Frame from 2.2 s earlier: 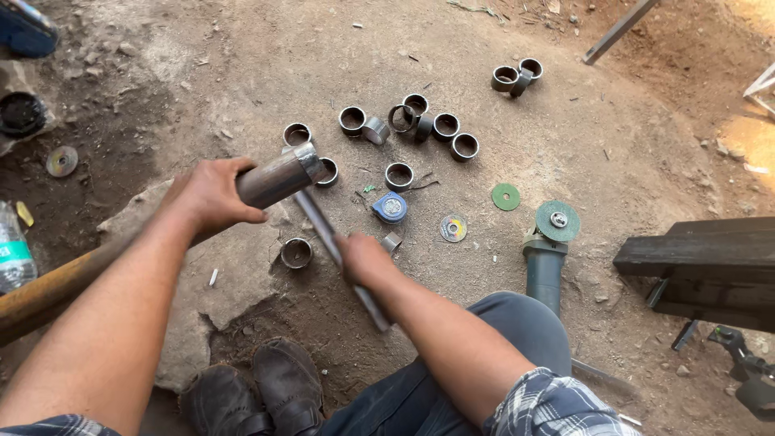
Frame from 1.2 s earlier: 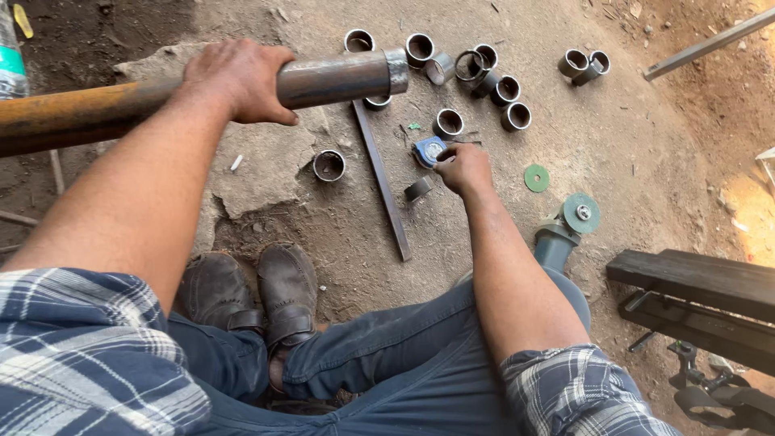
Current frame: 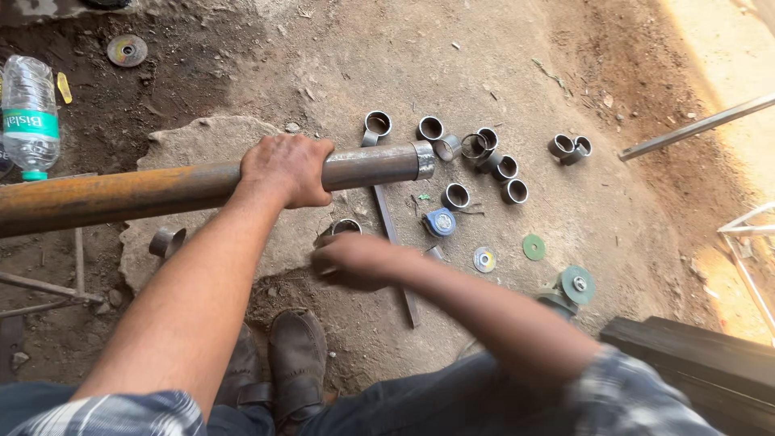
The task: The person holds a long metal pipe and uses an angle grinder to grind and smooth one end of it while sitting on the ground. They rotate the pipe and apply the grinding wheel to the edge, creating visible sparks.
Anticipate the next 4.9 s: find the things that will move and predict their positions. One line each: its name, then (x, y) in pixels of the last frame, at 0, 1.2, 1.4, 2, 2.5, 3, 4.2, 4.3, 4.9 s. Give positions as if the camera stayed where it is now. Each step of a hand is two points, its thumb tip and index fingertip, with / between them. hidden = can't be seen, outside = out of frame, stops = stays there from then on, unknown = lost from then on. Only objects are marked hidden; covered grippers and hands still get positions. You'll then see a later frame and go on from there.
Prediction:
long rusty metal pipe: (216, 185) (225, 188) (225, 187) (224, 187) (224, 188) (238, 183) stops
left hand: (322, 199)/(321, 166) (328, 200)/(328, 164) (330, 200)/(330, 164) (333, 199)/(332, 163) (334, 200)/(333, 163) (332, 196)/(332, 162) (347, 188)/(355, 146) (341, 155)/(354, 136) (333, 181)/(346, 160)
right hand: (320, 274)/(321, 270) (424, 141)/(421, 137) (425, 141)/(420, 136) (426, 139)/(422, 137) (424, 136)/(418, 130) (429, 154)/(428, 148) (442, 164)/(441, 160) (443, 155)/(444, 150) (431, 138)/(426, 132)

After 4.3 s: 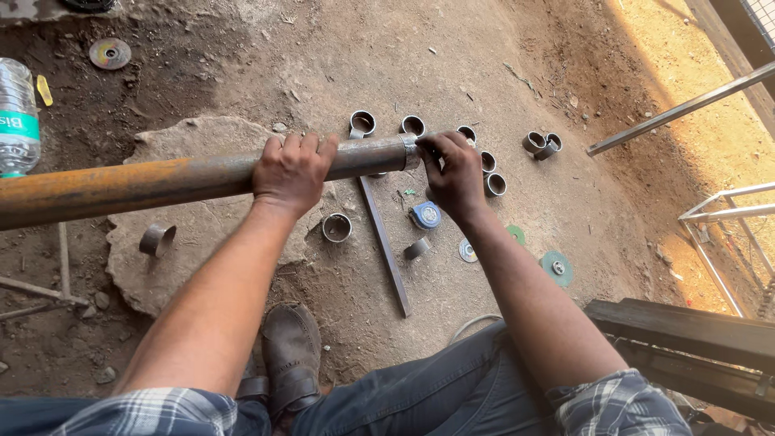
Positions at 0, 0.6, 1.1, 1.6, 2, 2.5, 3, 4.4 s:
left hand: (316, 150)/(330, 130) (309, 176)/(321, 154) (310, 179)/(322, 153) (315, 186)/(325, 154) (315, 188)/(327, 154) (316, 187)/(326, 154) (315, 187)/(325, 155) (325, 163)/(345, 138)
right hand: (419, 149)/(419, 144) (406, 132)/(401, 127) (410, 146)/(409, 144) (410, 134)/(406, 128) (412, 150)/(410, 144) (411, 137)/(407, 130) (413, 160)/(411, 150) (417, 148)/(414, 139)

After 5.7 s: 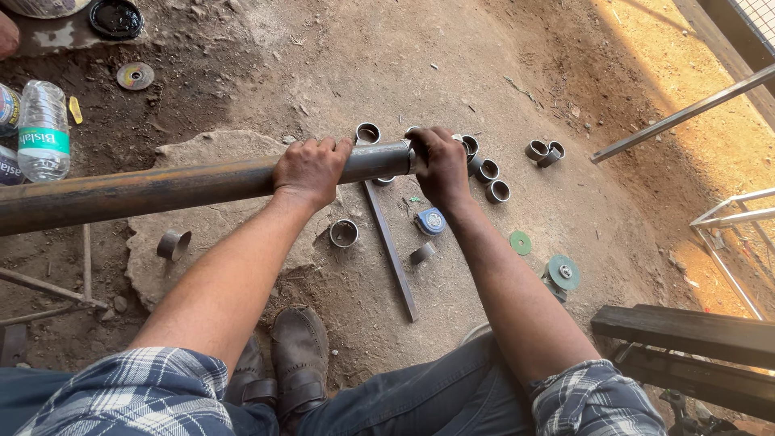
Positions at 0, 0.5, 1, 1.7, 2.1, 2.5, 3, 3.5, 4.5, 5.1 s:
left hand: (322, 171)/(340, 145) (325, 172)/(341, 145) (326, 170)/(343, 142) (326, 171)/(340, 144) (319, 183)/(334, 154) (322, 184)/(334, 157) (314, 169)/(330, 155) stops

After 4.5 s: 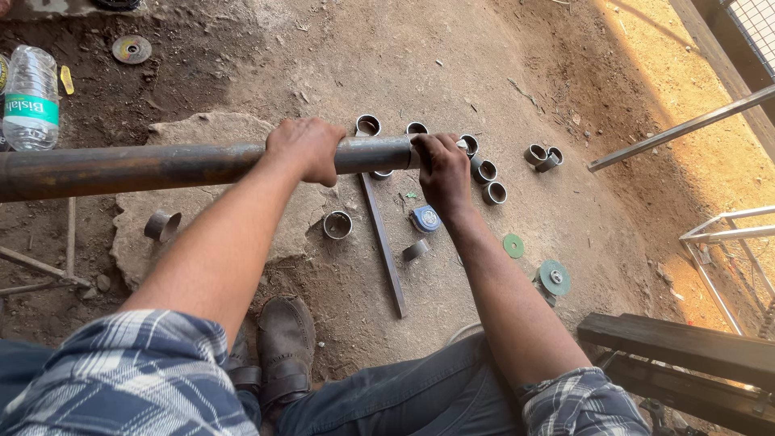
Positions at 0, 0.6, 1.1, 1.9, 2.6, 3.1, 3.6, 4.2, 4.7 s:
long rusty metal pipe: (211, 165) (208, 164) (208, 167) (209, 160) (201, 162) (210, 155) (184, 172) stops
small white chalk piece: hidden hidden hidden hidden hidden (403, 179) (358, 212) (333, 215) (259, 210)
left hand: (319, 174)/(330, 152) (320, 167)/(330, 148) (320, 161)/(334, 147) (325, 172)/(329, 146) (328, 172)/(334, 149) (322, 171)/(325, 142) (359, 213)/(350, 208) (330, 226)/(324, 221) (253, 222)/(244, 217)
right hand: (416, 147)/(413, 138) (416, 148)/(411, 136) (417, 146)/(412, 133) (416, 147)/(412, 140) (412, 137)/(402, 128) (406, 180)/(402, 175) (360, 214)/(359, 210) (369, 216)/(371, 202) (362, 233)/(363, 219)

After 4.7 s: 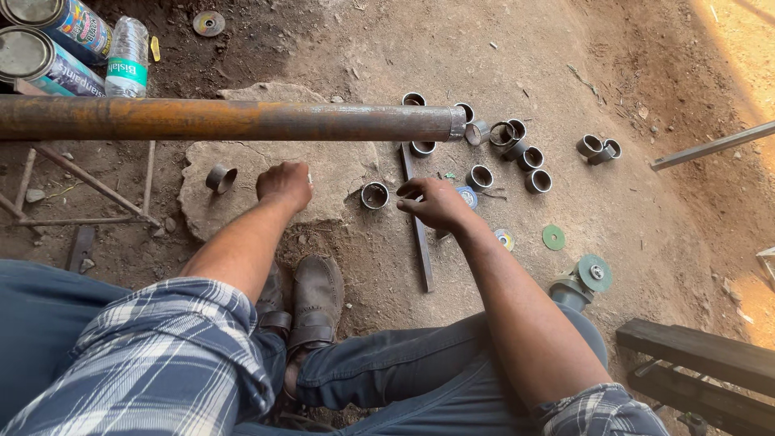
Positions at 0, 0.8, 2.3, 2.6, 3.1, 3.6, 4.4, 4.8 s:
long rusty metal pipe: (232, 120) (254, 119) (261, 122) (258, 122) (261, 120) (274, 123) (284, 123) (283, 124)
short steel ring: (458, 124) (446, 124) (452, 125) (446, 124) (520, 183) (488, 216) stops
left hand: (303, 190)/(296, 186) (307, 153)/(310, 114) (312, 144)/(309, 128) (310, 142)/(307, 128) (307, 140)/(306, 125) (308, 139)/(304, 120) (314, 142)/(309, 118) (315, 145)/(309, 120)
right hand: (398, 204)/(400, 193) (453, 166)/(475, 130) (456, 159)/(447, 121) (441, 139)/(442, 113) (516, 215)/(519, 174) (497, 206)/(499, 180) (501, 217)/(505, 198) (503, 217)/(506, 200)

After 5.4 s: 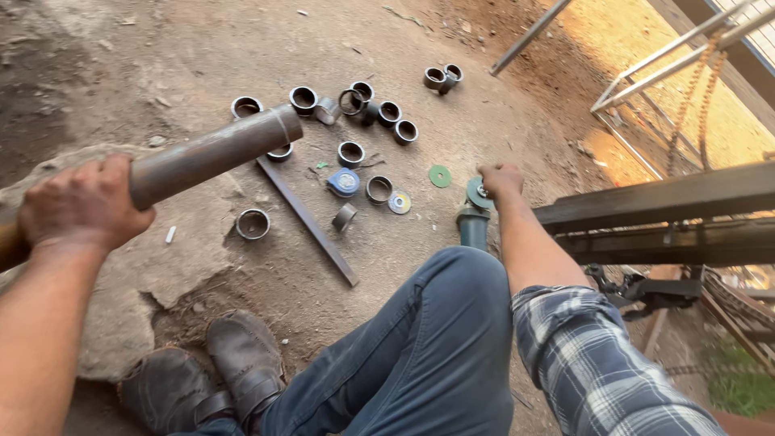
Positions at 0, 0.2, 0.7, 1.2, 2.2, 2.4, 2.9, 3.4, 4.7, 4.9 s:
long rusty metal pipe: (143, 182) (148, 182) (89, 214) (51, 228) (29, 226) stops
angle grinder with green disc: (473, 225) (473, 225) (470, 225) (518, 146) (374, 221) (372, 217) (377, 225) (368, 216) (329, 214) (327, 210)
left hand: (144, 212)/(113, 183) (144, 207)/(113, 183) (144, 215)/(112, 191) (132, 220)/(109, 155) (392, 240)/(383, 195) (386, 239)/(378, 195) (390, 243)/(376, 198) (298, 424)/(282, 419) (317, 373)/(304, 370) (311, 376)/(299, 372)
right hand: (478, 166)/(486, 174) (477, 195)/(501, 211) (456, 238)/(473, 240) (471, 133)/(491, 117) (406, 122)/(356, 131) (407, 124)/(351, 135) (415, 121)/(358, 141) (354, 159)/(354, 158) (340, 179)/(342, 165) (338, 178)/(344, 164)

